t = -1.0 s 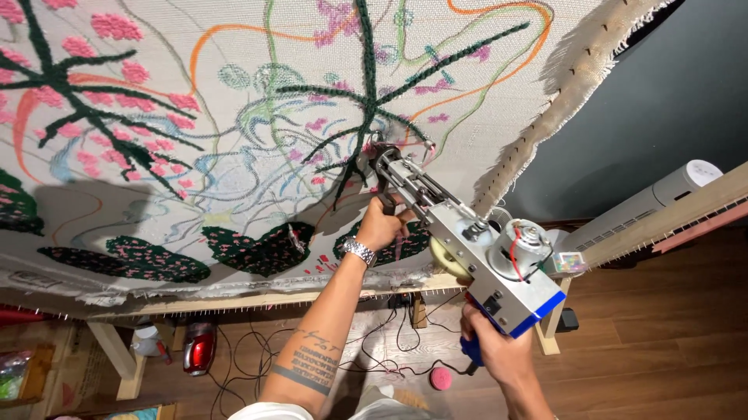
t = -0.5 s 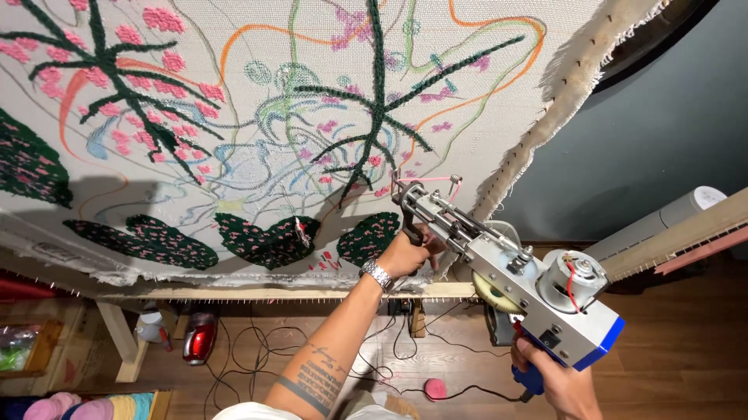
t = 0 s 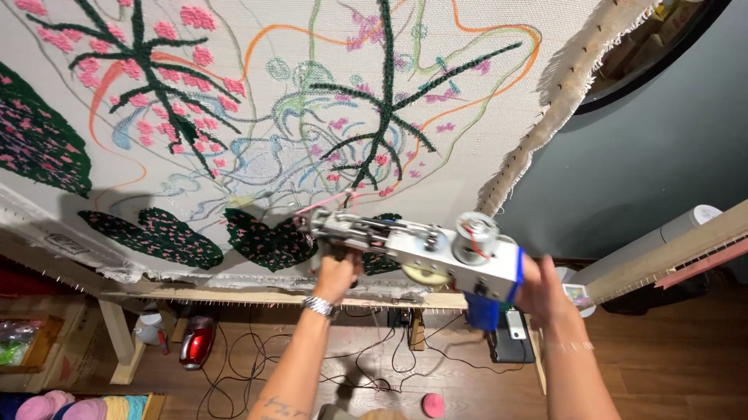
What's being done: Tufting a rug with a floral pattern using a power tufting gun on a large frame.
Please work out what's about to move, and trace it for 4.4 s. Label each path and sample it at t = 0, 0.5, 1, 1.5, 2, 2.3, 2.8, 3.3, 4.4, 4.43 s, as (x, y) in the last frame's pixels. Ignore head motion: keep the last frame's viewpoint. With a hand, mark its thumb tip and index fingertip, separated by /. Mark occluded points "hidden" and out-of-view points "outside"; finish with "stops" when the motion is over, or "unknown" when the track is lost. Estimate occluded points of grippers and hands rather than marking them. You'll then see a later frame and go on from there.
silver and blue tufting gun: (432, 254) (339, 237) (275, 242) (277, 231) (333, 235) (368, 230) (492, 241) (538, 248) (599, 134) (598, 129)
left hand: (358, 246)/(359, 254) (280, 248)/(288, 254) (221, 251)/(222, 262) (225, 233)/(227, 249) (278, 230)/(280, 235) (319, 218)/(319, 225) (408, 211)/(416, 211) (451, 208)/(461, 209) (467, 97)/(482, 106) (466, 92)/(483, 101)
right hand: (533, 259)/(486, 247) (391, 161)/(395, 162) (375, 139)/(379, 144) (375, 184)/(382, 191) (350, 271)/(356, 241) (367, 279)/(381, 271) (490, 293)/(493, 292) (538, 300)/(536, 293) (561, 214)/(560, 205) (561, 207)/(560, 200)

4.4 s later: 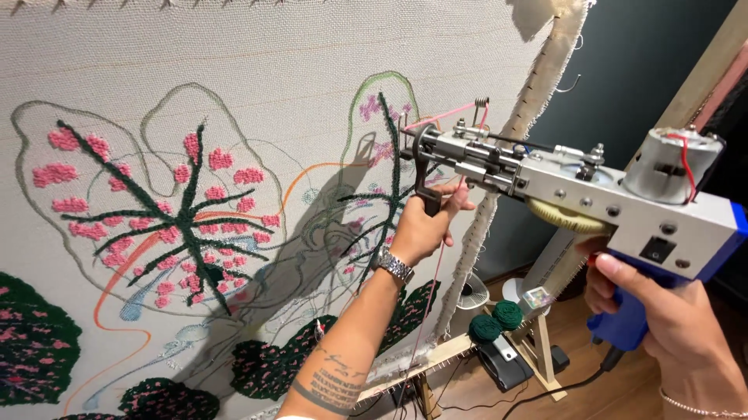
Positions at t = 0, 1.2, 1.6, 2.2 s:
silver and blue tufting gun: (584, 196) (534, 184) (508, 192) (517, 193)
left hand: (464, 192)/(466, 190) (422, 169)/(433, 172) (420, 175)/(421, 161) (416, 169)/(421, 167)
right hand: (601, 261)/(584, 251) (535, 248)/(532, 243) (505, 261)/(511, 240) (501, 268)/(493, 255)

